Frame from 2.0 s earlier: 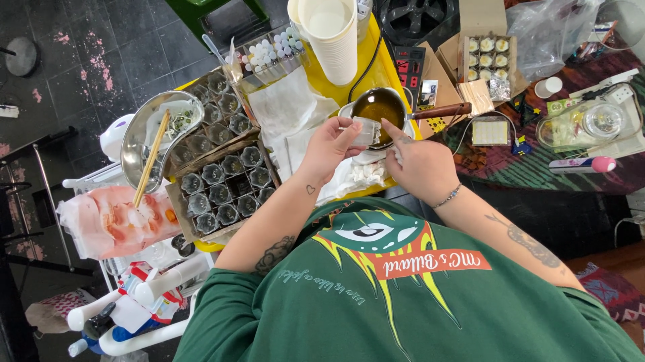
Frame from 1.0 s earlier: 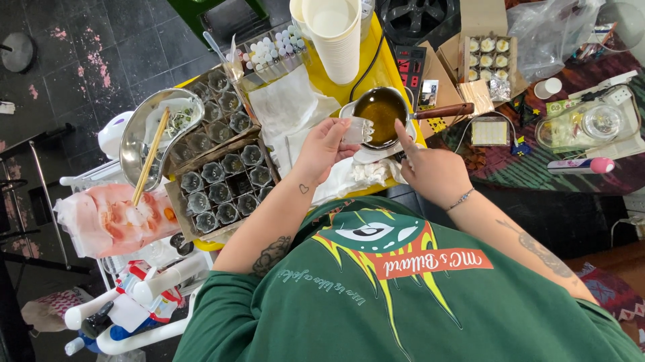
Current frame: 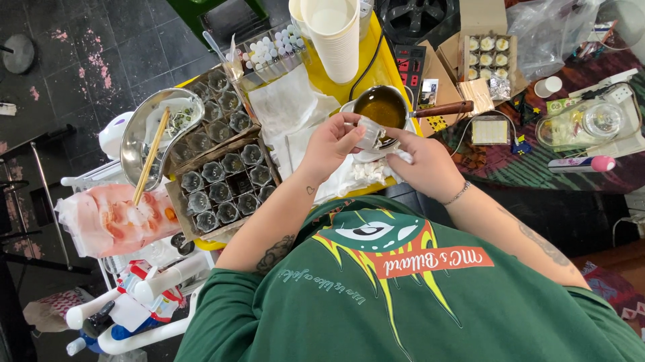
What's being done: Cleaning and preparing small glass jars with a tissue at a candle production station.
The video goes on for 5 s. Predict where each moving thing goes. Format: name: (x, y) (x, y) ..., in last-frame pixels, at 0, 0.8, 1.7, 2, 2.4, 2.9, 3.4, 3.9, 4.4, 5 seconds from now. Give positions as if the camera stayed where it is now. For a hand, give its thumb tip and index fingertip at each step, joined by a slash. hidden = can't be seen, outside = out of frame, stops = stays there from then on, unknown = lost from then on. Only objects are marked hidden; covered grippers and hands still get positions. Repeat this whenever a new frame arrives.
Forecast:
crumpled white tissue: (402, 157) (412, 154) (404, 176) (401, 179) (414, 173) (418, 172) (430, 168) (413, 182) (411, 178) (430, 167)
small faceted glass jar: (369, 134) (356, 128) (365, 133) (367, 133) (372, 132) (370, 132) (367, 130) (372, 134) (371, 140) (367, 138)
left hand: (361, 129)/(364, 123) (340, 120)/(344, 121) (351, 125)/(357, 121) (357, 134)/(356, 119) (364, 143)/(358, 119) (363, 144)/(357, 119) (366, 148)/(355, 121) (374, 156)/(358, 130) (373, 157)/(369, 142) (366, 158)/(354, 130)
right hand: (387, 159)/(384, 130) (410, 165)/(400, 125) (395, 161)/(378, 128) (394, 161)/(379, 123) (409, 158)/(383, 124) (412, 157)/(384, 130) (424, 151)/(395, 129) (409, 169)/(388, 133) (408, 166)/(388, 128) (429, 151)/(411, 129)

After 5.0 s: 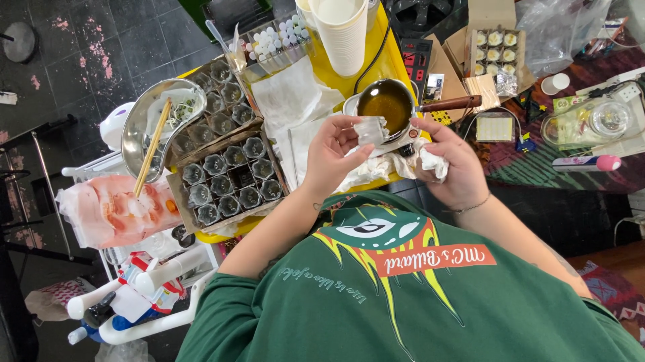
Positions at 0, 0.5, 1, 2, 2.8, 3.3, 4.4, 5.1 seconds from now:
crumpled white tissue: (433, 162) (420, 159) (413, 150) (364, 129) (342, 165) (335, 159) (335, 181) (348, 178)
small faceted glass jar: (371, 131) (364, 138) (355, 154) (317, 175) (320, 172) (318, 168) (318, 183) (325, 184)
left hand: (369, 151)/(358, 122) (351, 143)/(354, 125) (338, 144)/(357, 140) (307, 164)/(322, 150) (313, 159)/(325, 153) (315, 165)/(319, 149) (307, 170)/(322, 162) (322, 184)/(319, 166)
right hand: (433, 146)/(415, 123) (413, 165)/(406, 127) (428, 146)/(414, 110) (367, 112)/(354, 102) (348, 179)/(324, 162) (337, 165)/(319, 134) (349, 187)/(319, 163) (346, 187)/(326, 163)

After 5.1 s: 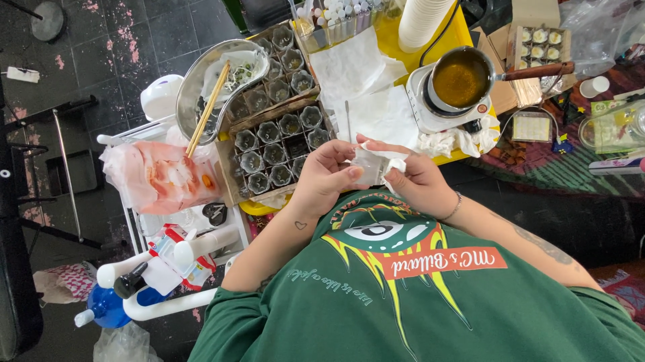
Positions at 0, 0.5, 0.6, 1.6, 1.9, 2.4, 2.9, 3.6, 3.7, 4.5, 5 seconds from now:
crumpled white tissue: (388, 164) (381, 165) (390, 145) (416, 153) (416, 154) (422, 147) (409, 145) (431, 127) (432, 126) (437, 154) (512, 151)
small faceted glass jar: (368, 167) (350, 176) (333, 170) (295, 153) stops
small faceted glass jar: (301, 167) (301, 167) (301, 167) (301, 167) (301, 167) (281, 178) hidden (400, 143) (408, 141) (439, 132) (519, 119)
left hand: (358, 169)/(356, 152) (360, 190)/(355, 167) (343, 179)/(337, 157) (316, 179)/(289, 163) (316, 178)/(294, 172) (313, 180)/(288, 172) (304, 176)/(325, 149) (377, 168)/(368, 128) (381, 169)/(372, 131) (404, 167)/(403, 125) (394, 105)/(402, 80)
right hand: (386, 173)/(366, 148) (381, 162)/(366, 160) (391, 145)/(377, 143) (416, 148)/(404, 145) (415, 149)/(403, 146) (420, 143)/(407, 142) (411, 145)/(391, 140) (436, 124)/(433, 120) (439, 121)/(429, 116) (426, 151)/(417, 127) (524, 131)/(501, 115)

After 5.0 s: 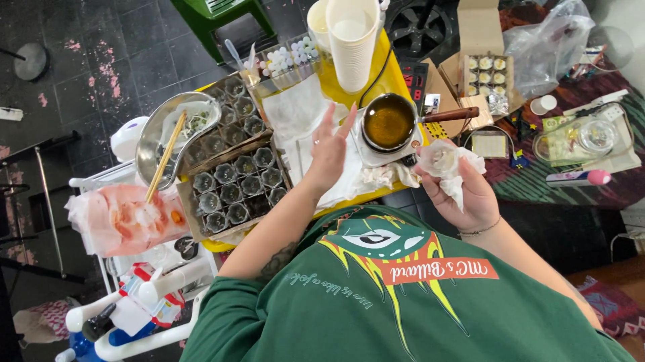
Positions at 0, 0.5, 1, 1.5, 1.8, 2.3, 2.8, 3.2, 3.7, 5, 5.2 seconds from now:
crumpled white tissue: (457, 176) (464, 172) (459, 172) (459, 173) (458, 174) (442, 175) (358, 175) (352, 173) (341, 177) (333, 183) (341, 181)
small faceted glass jar: (437, 159) (443, 159) (437, 158) (437, 159) (436, 161) (417, 165) (337, 183) (333, 186) (327, 180) (317, 182) (309, 178)
left hand: (347, 136)/(354, 113) (373, 168)/(374, 137) (370, 168)/(359, 133) (374, 171)/(368, 136) (385, 174)/(387, 142) (368, 178)/(361, 143) (354, 195)/(319, 149) (346, 202)/(306, 157) (334, 191)/(307, 152) (331, 192)/(295, 162) (311, 187)/(274, 151)
right hand: (464, 158)/(444, 143) (469, 158)/(451, 142) (463, 157)/(444, 140) (463, 158)/(441, 141) (461, 159)/(439, 141) (442, 162)/(424, 146) (352, 163)/(335, 165) (352, 148)/(335, 168) (340, 172)/(317, 158) (337, 190)/(320, 169) (346, 188)/(328, 174)

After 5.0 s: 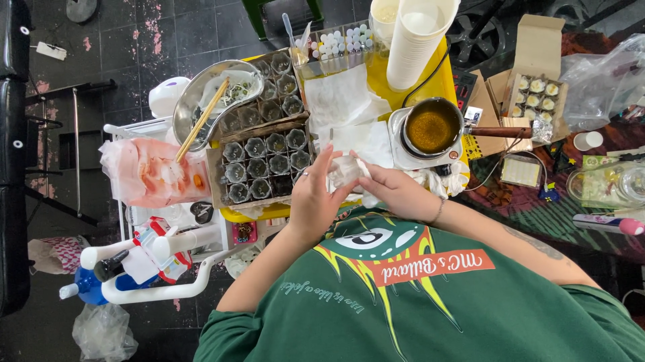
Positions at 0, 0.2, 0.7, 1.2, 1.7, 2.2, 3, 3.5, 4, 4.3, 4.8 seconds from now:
crumpled white tissue: (358, 175) (367, 175) (376, 151) (358, 183) (384, 172) (383, 173) (391, 174) (397, 182) (399, 182) (401, 184) (416, 187)
small faceted glass jar: (343, 172) (336, 165) (343, 179) (345, 185) (286, 180) (280, 179) stops
small faceted glass jar: (255, 148) (255, 148) (255, 148) (255, 148) (255, 148) (255, 148) (255, 148) (250, 138) (279, 142) (318, 155) (392, 134)
left hand: (355, 184)/(328, 145) (339, 174)/(307, 132) (319, 164)/(346, 147) (342, 178)/(346, 151) (301, 185)/(255, 150) (295, 184)/(258, 152) (263, 150)/(243, 145) (263, 147)/(243, 140) (274, 147)/(280, 136) (302, 157)/(328, 137) (393, 149)/(380, 127)
right hand: (362, 183)/(348, 159) (371, 182)/(355, 166) (391, 160)/(375, 143) (372, 192)/(359, 185) (382, 166)/(379, 160) (380, 168)/(376, 164) (389, 167)/(379, 163) (397, 173)/(389, 170) (398, 175)/(385, 168) (399, 179)/(386, 174) (412, 182)/(422, 133)

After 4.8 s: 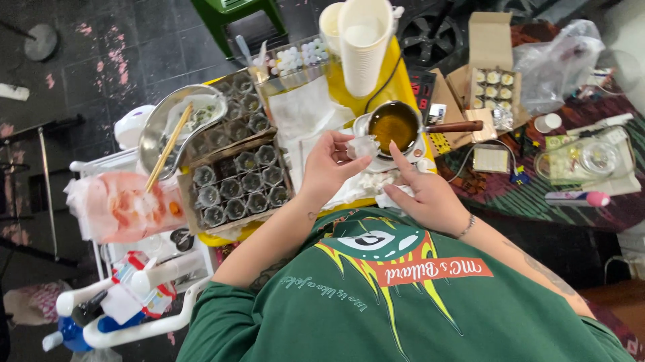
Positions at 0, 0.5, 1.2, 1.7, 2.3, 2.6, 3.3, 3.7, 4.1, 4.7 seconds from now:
crumpled white tissue: (393, 196) (412, 181) (412, 190) (401, 187) (417, 185) (413, 193) (414, 181) (416, 178) (417, 191) (409, 194)
small faceted glass jar: (362, 149) (398, 142) (388, 148) (363, 150) (367, 146) (379, 144) (369, 140) (366, 142) (377, 150) (384, 152)
left hand: (366, 161)/(352, 140) (399, 153)/(385, 136) (389, 161)/(376, 140) (343, 142)/(356, 141) (345, 135)/(367, 140) (359, 135)/(379, 138) (347, 131)/(360, 131) (346, 133)/(364, 133) (367, 152)/(370, 137) (376, 160)/(375, 140)
right hand: (388, 192)/(393, 143) (401, 174)/(411, 131) (406, 173)/(404, 141) (403, 183)/(399, 142) (415, 185)/(416, 151) (407, 176)/(393, 152) (413, 176)/(416, 135) (423, 174)/(418, 141) (415, 177)/(409, 145) (404, 180)/(393, 143)

